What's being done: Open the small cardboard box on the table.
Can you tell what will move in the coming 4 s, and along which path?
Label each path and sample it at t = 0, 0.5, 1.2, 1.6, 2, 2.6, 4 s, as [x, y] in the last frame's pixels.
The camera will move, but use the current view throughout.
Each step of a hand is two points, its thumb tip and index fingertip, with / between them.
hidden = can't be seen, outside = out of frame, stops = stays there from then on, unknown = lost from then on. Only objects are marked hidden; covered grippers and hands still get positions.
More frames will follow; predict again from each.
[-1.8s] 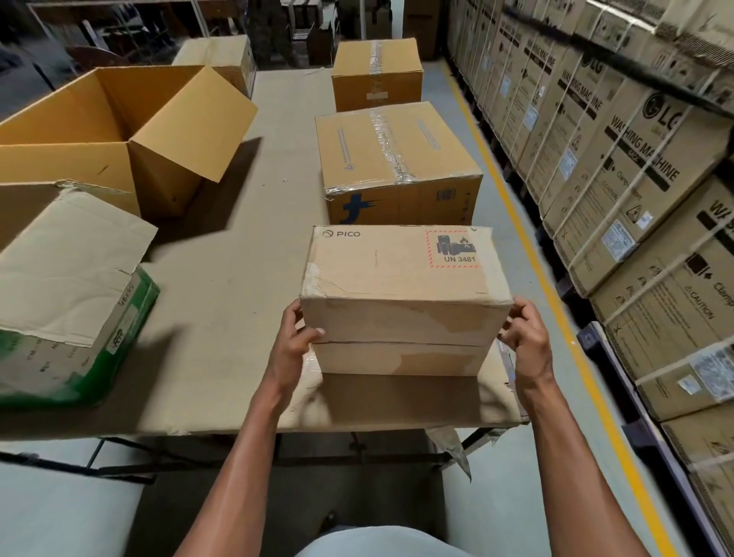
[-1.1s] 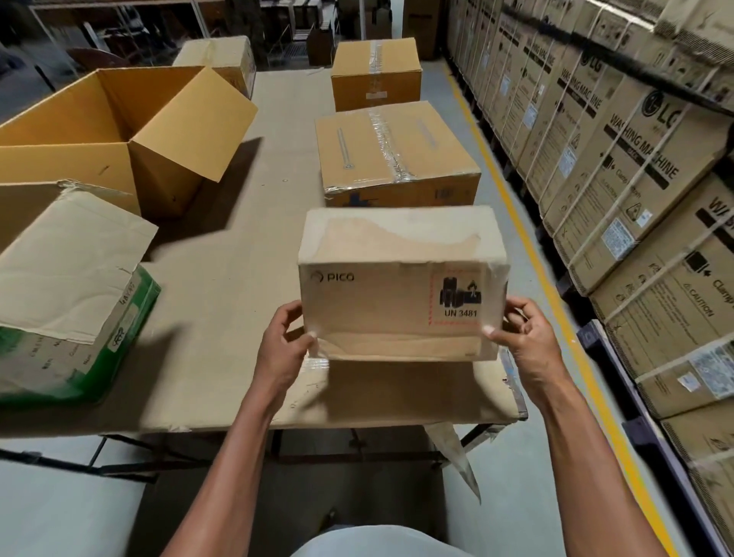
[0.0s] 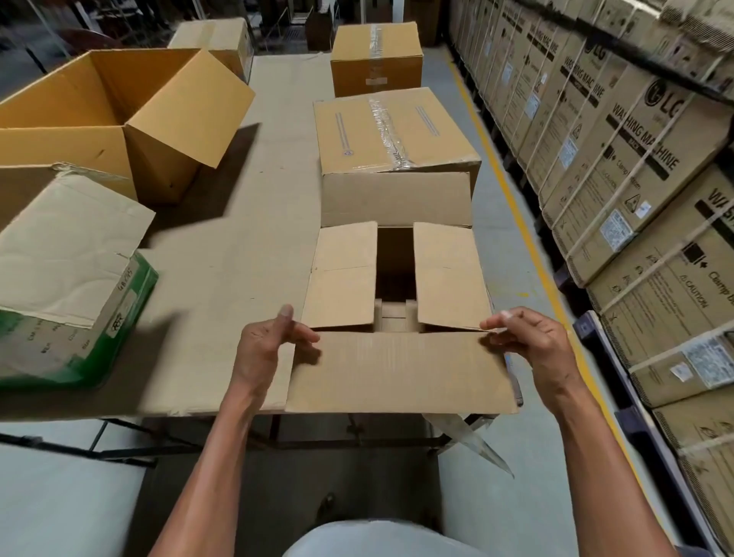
left hand: [290, 305]/[315, 337] [369, 368]/[372, 320] [427, 306]/[423, 300] [432, 308]/[407, 252] [359, 350]/[326, 286] [336, 366]/[320, 311] [341, 376]/[311, 311]
right hand: [502, 314]/[489, 324] [429, 354]/[429, 327] [435, 350]/[434, 336] [435, 350]/[435, 336] [434, 350]/[433, 335] [421, 343]/[427, 329] [448, 373]/[457, 344]

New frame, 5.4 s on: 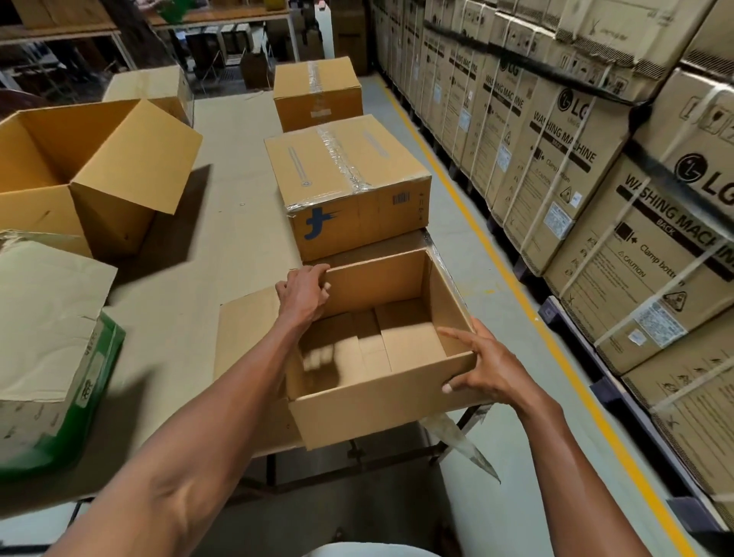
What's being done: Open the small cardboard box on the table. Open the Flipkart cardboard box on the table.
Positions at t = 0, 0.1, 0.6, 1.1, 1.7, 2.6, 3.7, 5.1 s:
small PICO cardboard box: [376, 339] [375, 340] [436, 111] stops
Flipkart cardboard box: [347, 187] [347, 187] [347, 187] [347, 187] [347, 187] [347, 187] [354, 169] [324, 134]
left hand: [324, 285]/[328, 268] [331, 293]/[326, 265] [461, 305]/[457, 289] [627, 301]/[619, 284] [579, 192]/[576, 185] [453, 124]/[448, 116] [387, 149]/[374, 179] [375, 168]/[371, 182]
right hand: [445, 396]/[436, 333] [443, 395]/[440, 319] [525, 329]/[527, 298] [653, 311]/[644, 295] [607, 206]/[601, 199] [455, 122]/[445, 118] [357, 114]/[344, 121] [365, 125]/[361, 114]

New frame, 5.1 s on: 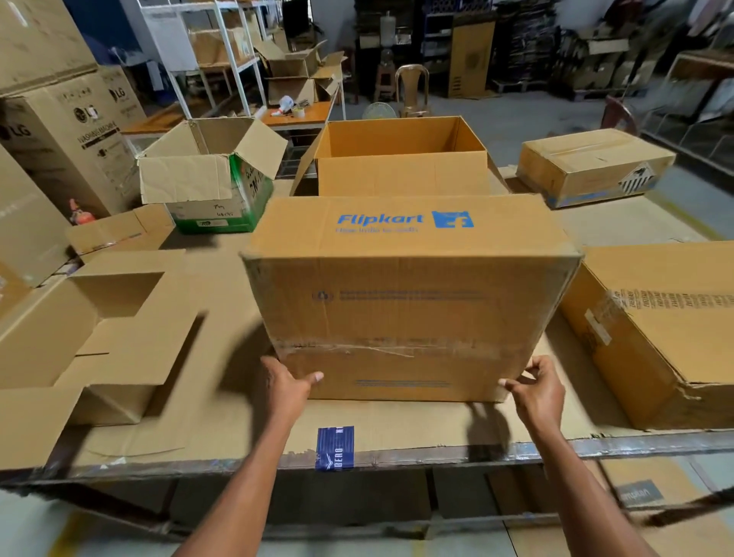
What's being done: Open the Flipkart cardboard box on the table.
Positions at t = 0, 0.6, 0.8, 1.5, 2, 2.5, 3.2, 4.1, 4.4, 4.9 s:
Flipkart cardboard box: [407, 301] [409, 300] [411, 300] [414, 280] [405, 332] [403, 332] [403, 334] [407, 342] stops
left hand: [322, 374]/[281, 359] [208, 247]/[240, 246] [274, 221]/[285, 226] [296, 318]/[266, 283] [318, 402]/[302, 389] [311, 361]/[292, 338] [238, 355]/[292, 389] [359, 416]/[354, 386] [400, 389]/[390, 370] [447, 356]/[415, 316]
right hand: [501, 384]/[522, 373] [588, 264]/[572, 274] [573, 197]/[552, 217] [539, 312]/[567, 280] [500, 407]/[528, 392] [516, 356]/[534, 334] [564, 348]/[548, 364] [449, 412]/[460, 386] stops

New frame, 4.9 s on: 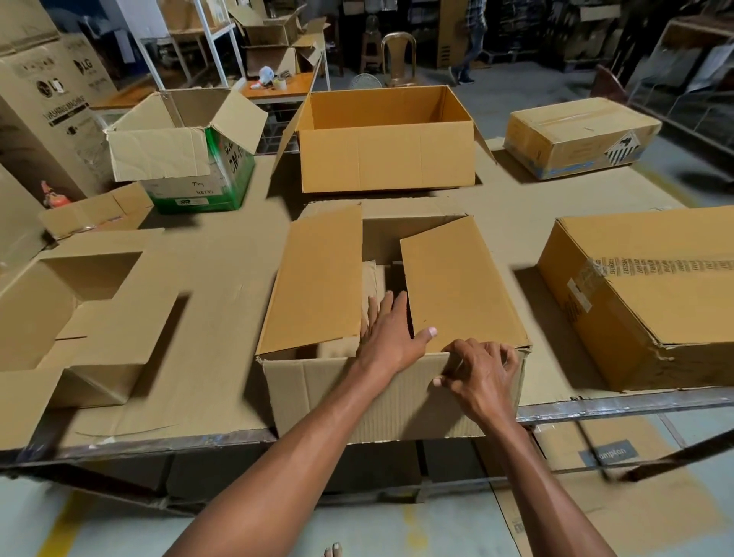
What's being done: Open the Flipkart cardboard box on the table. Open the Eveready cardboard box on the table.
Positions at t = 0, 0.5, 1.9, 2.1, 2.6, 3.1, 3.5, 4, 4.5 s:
Flipkart cardboard box: [390, 316] [393, 312] [377, 317] [372, 315] [368, 320] [368, 323] [370, 323] [545, 288] [545, 288]
left hand: [432, 326]/[400, 288] [307, 300]/[266, 259] [258, 349]/[260, 308] [254, 352]/[254, 311] [243, 357]/[245, 316] [246, 358]/[248, 315] [249, 355]/[250, 318] [359, 324]/[364, 301] [610, 394]/[631, 386]
right hand: [432, 379]/[447, 357] [435, 377]/[448, 357] [343, 340]/[365, 346] [340, 332]/[366, 325] [445, 284]/[471, 258] [485, 338]/[479, 290] [482, 337]/[477, 302] [510, 341]/[514, 322] [706, 456]/[703, 441]

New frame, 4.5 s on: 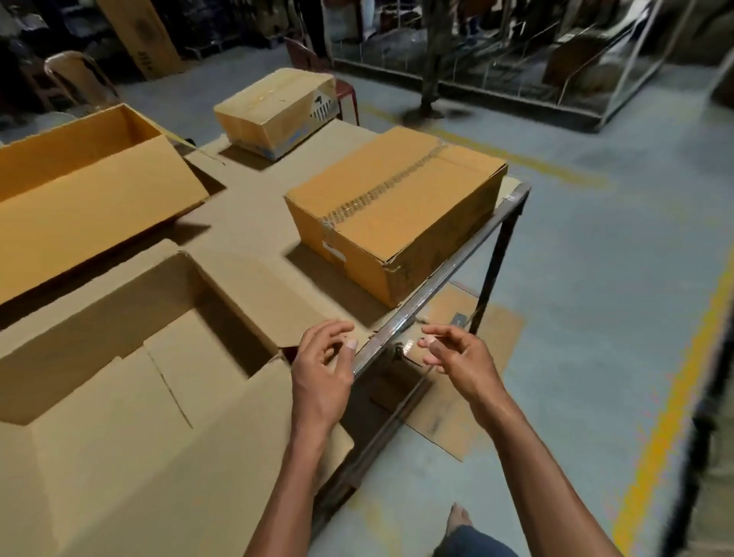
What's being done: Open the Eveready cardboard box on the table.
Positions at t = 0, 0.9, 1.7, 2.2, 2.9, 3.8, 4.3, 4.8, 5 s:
orange Eveready cardboard box: [396, 209] [396, 209] [400, 201] [400, 154] [394, 146] [419, 112] [408, 144] [396, 174] [398, 170]
left hand: [349, 341]/[356, 325] [354, 212]/[344, 204] [349, 206]/[325, 218] [362, 186]/[331, 181] [376, 199]/[345, 197] [349, 101]/[338, 109] [383, 191]/[354, 186] [396, 237]/[367, 238] [396, 233]/[362, 226]
right hand: [428, 336]/[422, 327] [468, 144]/[463, 140] [437, 151]/[437, 154] [453, 121]/[448, 100] [458, 141]/[462, 116] [466, 34]/[456, 38] [475, 127]/[475, 109] [476, 172]/[475, 162] [474, 162]/[470, 150]

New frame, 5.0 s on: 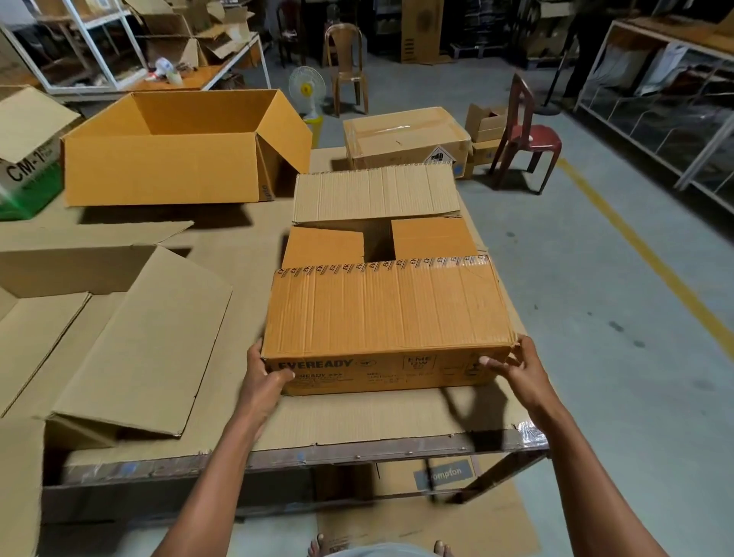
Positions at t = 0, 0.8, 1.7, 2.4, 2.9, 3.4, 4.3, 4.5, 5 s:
left hand: [293, 374]/[271, 339] [228, 340]/[264, 343] [342, 382]/[332, 356] [425, 327]/[407, 318] [376, 290]/[343, 244] [289, 340]/[271, 301] [270, 346]/[271, 301] stops
right hand: [481, 358]/[501, 336] [527, 313]/[512, 330] [440, 374]/[454, 351] [440, 372]/[455, 350] [439, 374]/[453, 352] [439, 374]/[453, 351] [359, 322]/[373, 309] [365, 288]/[384, 262] [475, 320]/[492, 285]

